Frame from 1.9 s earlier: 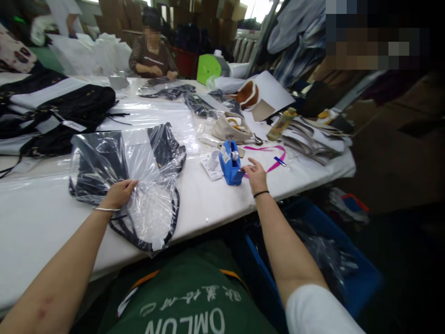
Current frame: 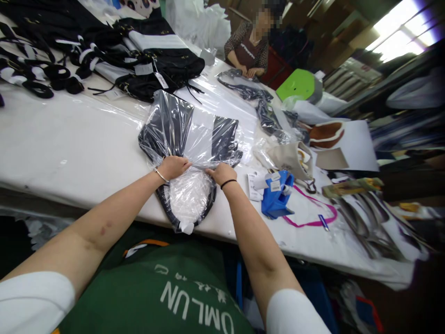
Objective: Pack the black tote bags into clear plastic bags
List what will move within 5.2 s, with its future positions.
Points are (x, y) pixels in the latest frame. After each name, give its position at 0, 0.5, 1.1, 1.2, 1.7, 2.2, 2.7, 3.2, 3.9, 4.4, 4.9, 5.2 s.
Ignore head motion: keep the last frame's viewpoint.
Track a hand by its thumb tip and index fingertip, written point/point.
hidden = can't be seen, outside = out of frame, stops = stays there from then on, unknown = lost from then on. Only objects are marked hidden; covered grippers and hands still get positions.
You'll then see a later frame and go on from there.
black tote bag in clear plastic bag: (195, 150) (194, 154) (193, 157) (191, 156) (177, 157) (170, 154) (164, 153) (163, 153) (166, 155) (162, 155) (171, 151) (168, 151)
left hand: (192, 164)/(184, 166) (192, 164)/(185, 167) (182, 222)/(197, 216) (155, 217)/(174, 216) (177, 189)/(184, 176) (194, 175)/(199, 171) (199, 187)/(203, 178) (204, 188)/(209, 177) (210, 192)/(216, 185) (206, 199)/(214, 191) stops
right hand: (207, 169)/(215, 172) (198, 180)/(202, 166) (229, 189)/(226, 184) (233, 191)/(230, 186) (234, 192)/(233, 186) (215, 192)/(218, 187) (205, 182)/(205, 184) (208, 179)/(209, 180) (217, 188)/(216, 188) (218, 185)/(211, 193) (298, 211)/(291, 207) (300, 201)/(290, 201)

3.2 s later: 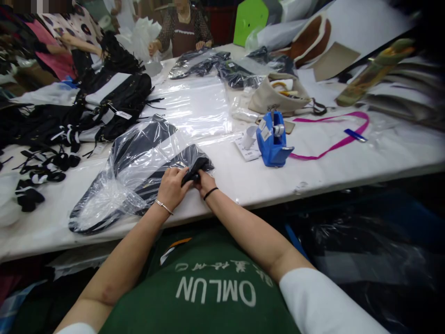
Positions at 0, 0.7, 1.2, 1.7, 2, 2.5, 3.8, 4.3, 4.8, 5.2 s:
black tote bag in clear plastic bag: (141, 171) (143, 171) (141, 173) (148, 166) (145, 167) (141, 174) (140, 170) (138, 172) (148, 180) (146, 182)
left hand: (190, 179)/(190, 167) (198, 178)/(203, 169) (200, 186)/(205, 175) (200, 186)/(208, 177) (200, 186)/(208, 177) (202, 186)/(207, 175) (196, 173)/(200, 164) (187, 174)/(192, 159) (194, 208)/(202, 196) (189, 217)/(198, 208)
right hand: (196, 168)/(197, 169) (202, 172)/(204, 172) (204, 168)/(203, 178) (285, 145)/(280, 146) (291, 135)/(283, 141) (278, 160)/(280, 165) (202, 172)/(210, 171) (197, 165)/(202, 160) (208, 177)/(208, 179) (186, 161)/(190, 160)

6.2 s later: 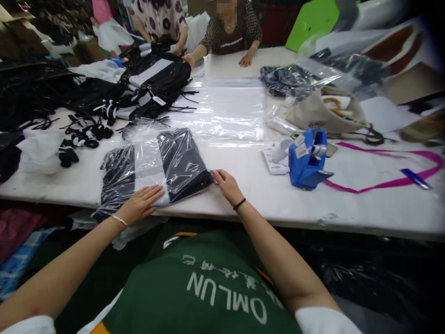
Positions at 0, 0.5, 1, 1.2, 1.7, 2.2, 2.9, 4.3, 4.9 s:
black tote bag in clear plastic bag: (149, 169) (139, 177) (137, 177) (136, 177) (135, 180) (132, 184) (147, 173) (129, 182) (139, 181)
left hand: (155, 207)/(163, 193) (189, 194)/(190, 183) (185, 193)/(186, 182) (182, 193)/(188, 183) (188, 206)/(190, 189) (184, 205)/(194, 195) (186, 206)/(195, 195) (177, 188)/(187, 178) (194, 192)/(200, 179)
right hand: (213, 172)/(209, 175) (200, 187)/(192, 182) (188, 180)/(190, 183) (188, 181)/(191, 182) (190, 173)/(192, 185) (209, 180)/(209, 184) (332, 169)/(326, 173) (194, 185)/(194, 182) (204, 179)/(200, 182)

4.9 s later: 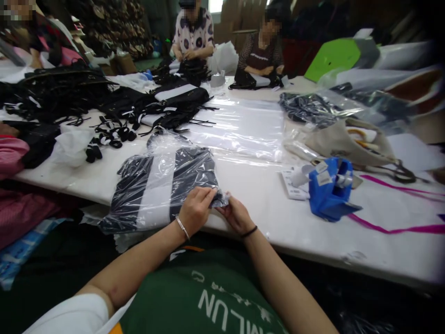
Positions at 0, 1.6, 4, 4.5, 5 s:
black tote bag with white paper band: (175, 95) (175, 95) hidden (213, 152) (212, 164)
left hand: (212, 204)/(219, 192) outside unknown

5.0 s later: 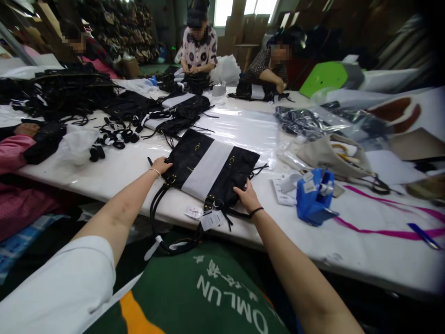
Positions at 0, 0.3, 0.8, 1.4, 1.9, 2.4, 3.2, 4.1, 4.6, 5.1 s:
black tote bag with white paper band: (210, 169) (208, 181) (189, 173) (184, 169) (183, 162) (194, 160) (203, 165) (214, 169) (218, 172) (217, 173)
left hand: (175, 164)/(171, 161) (174, 183)/(172, 181) (171, 185)/(168, 189) (168, 188)/(165, 189) (174, 181)/(179, 179) (183, 183)/(190, 178) (170, 186)/(167, 196) (164, 194)/(161, 196) (162, 193)/(164, 192) (160, 195)/(163, 194)
right hand: (234, 185)/(245, 174) (254, 191)/(256, 181) (170, 184)/(179, 187) (183, 181)/(185, 181) (175, 180)/(178, 177) (179, 164)/(179, 160) (177, 166)/(179, 160) (179, 166)/(179, 160) (173, 165)/(179, 159) (173, 165)/(180, 159)

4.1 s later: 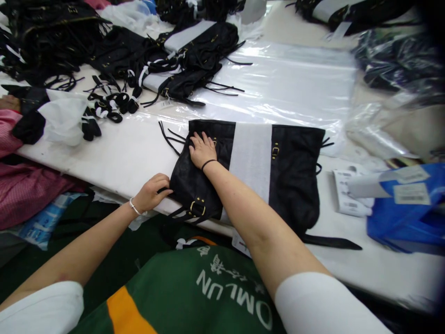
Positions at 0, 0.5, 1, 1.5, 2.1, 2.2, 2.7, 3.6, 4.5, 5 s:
black tote bag with white paper band: (250, 170) (249, 171) (250, 172) (250, 169) (249, 173) (250, 171) (250, 175) (247, 182) (241, 181) (243, 188)
left hand: (172, 190)/(168, 192) (170, 189)/(172, 187) (167, 190)/(171, 188) (174, 186)/(170, 188) (197, 160)/(196, 145) (194, 164)/(192, 149) (193, 167)/(191, 152) (194, 162)/(193, 149) (223, 127)/(223, 121) (225, 133)/(221, 127)

